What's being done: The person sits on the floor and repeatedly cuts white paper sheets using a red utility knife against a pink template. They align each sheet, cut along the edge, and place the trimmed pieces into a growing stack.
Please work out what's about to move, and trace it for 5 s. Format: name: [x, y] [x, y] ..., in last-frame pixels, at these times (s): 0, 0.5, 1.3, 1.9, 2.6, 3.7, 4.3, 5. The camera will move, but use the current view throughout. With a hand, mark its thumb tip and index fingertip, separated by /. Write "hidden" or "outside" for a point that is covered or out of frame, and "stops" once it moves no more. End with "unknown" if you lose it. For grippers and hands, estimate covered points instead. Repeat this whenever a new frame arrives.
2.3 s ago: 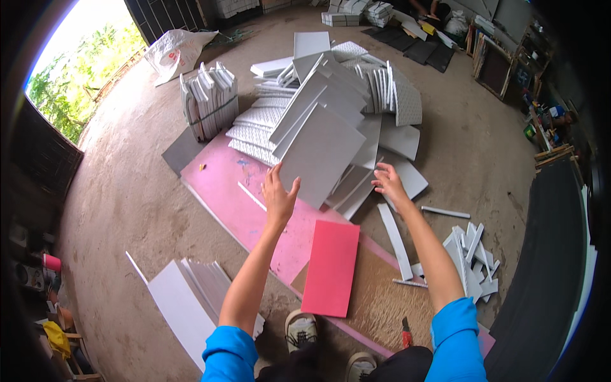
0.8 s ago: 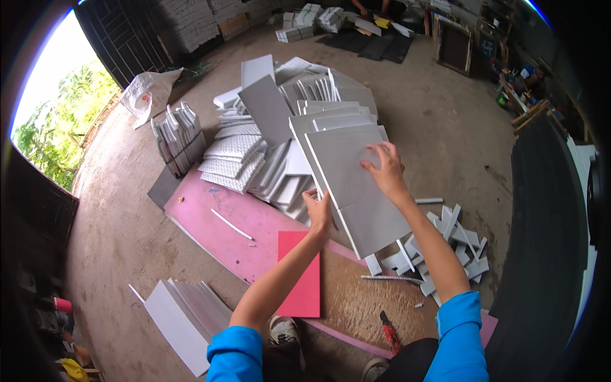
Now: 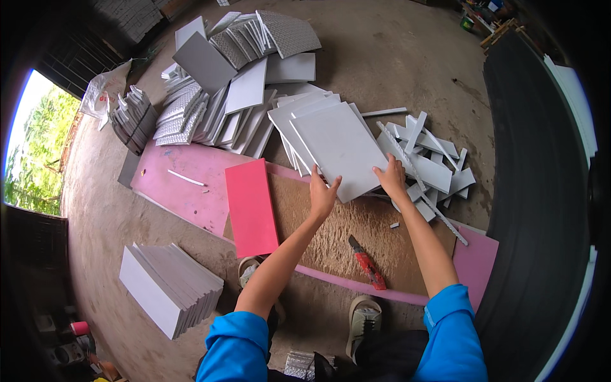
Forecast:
pink rectangular template: [251, 208] [251, 208] [263, 203] [232, 205] [277, 211] [282, 207] stops
stack of white sheets: [327, 141] [340, 151] stops
single white sheet: [341, 151] [331, 180] [314, 210] [286, 211] [293, 201] stops
left hand: [337, 176]/[315, 162] [292, 160]/[292, 136] [264, 221]/[243, 210] [234, 216]/[210, 213] [262, 224]/[248, 215] [262, 227]/[254, 210] [262, 231]/[254, 213] [263, 232]/[254, 216]
right hand: [372, 169]/[388, 152] [395, 159]/[401, 101] [347, 210]/[357, 195] [318, 216]/[329, 206] [299, 224]/[304, 214] [307, 220]/[311, 207] stops

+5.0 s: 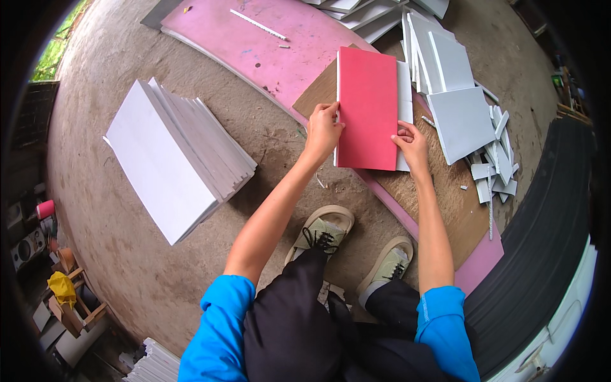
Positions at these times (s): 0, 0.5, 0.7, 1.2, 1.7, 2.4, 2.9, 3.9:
red utility knife: [431, 204] [431, 204] [431, 204] [431, 204] [431, 204] [428, 189] [406, 110] [399, 190]
left hand: [342, 125]/[339, 101] [338, 127]/[335, 102] [339, 126]/[337, 102] [381, 129]/[379, 100] [389, 132]/[391, 105] [384, 137]/[380, 98] [378, 159]/[381, 97] [381, 152]/[381, 91]
right hand: [392, 137]/[396, 122] [391, 138]/[396, 123] [391, 138]/[395, 122] [385, 138]/[393, 126] [391, 138]/[393, 126] [423, 187]/[429, 182] [400, 75]/[401, 75] [394, 185]/[393, 184]

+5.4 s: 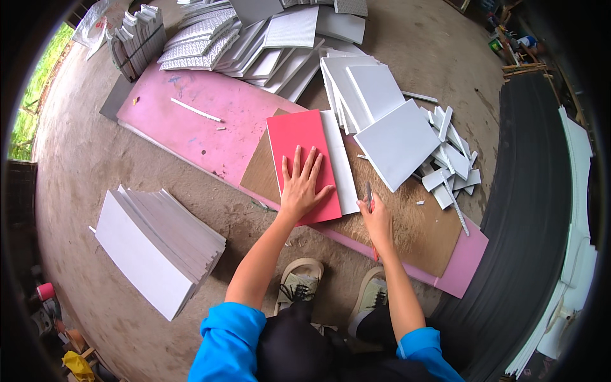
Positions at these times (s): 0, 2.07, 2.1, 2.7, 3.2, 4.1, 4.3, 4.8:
pink rectangular template: [303, 164] [261, 169] stops
red utility knife: [371, 218] [444, 253] [445, 254] [434, 254] [425, 259] [413, 257] [412, 254] [408, 268]
single white sheet: [340, 162] [390, 216] [390, 216] [385, 212] [381, 215] [369, 207] stops
left hand: [334, 186]/[320, 154] [416, 203]/[420, 192] [417, 204]/[420, 193] [418, 195]/[419, 186] [409, 202]/[414, 191] [396, 188]/[403, 176] [396, 194]/[401, 183] [397, 198]/[401, 191]
right hand: [359, 205]/[367, 204] [429, 235]/[434, 232] [430, 235]/[435, 233] [423, 234]/[427, 231] [423, 226]/[426, 220] [411, 218]/[411, 213] [408, 213]/[406, 208] [406, 231]/[404, 221]

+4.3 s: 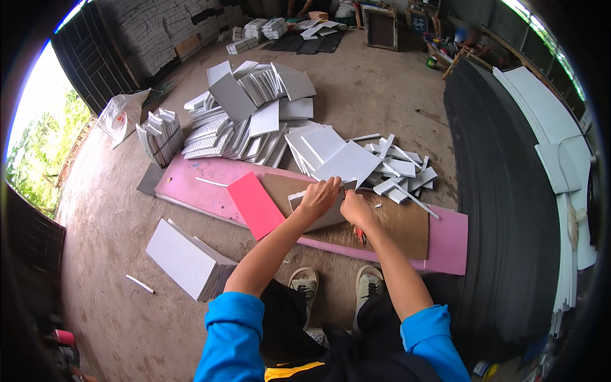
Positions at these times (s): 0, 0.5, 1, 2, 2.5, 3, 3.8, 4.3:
red utility knife: [355, 220] [357, 229] [357, 230] [365, 228] [361, 255] [351, 213] [347, 218] [346, 217]
left hand: [332, 190]/[333, 182] [334, 192]/[335, 186] [333, 189]/[333, 183] [354, 189]/[350, 182] [343, 186]/[337, 175] [337, 180]/[339, 169] stops
right hand: [346, 199]/[348, 199] [348, 210]/[350, 208] [348, 211]/[349, 209] [358, 205]/[357, 197] [351, 233]/[355, 238] [347, 211]/[352, 210] [342, 207]/[346, 206] [341, 206]/[345, 203]

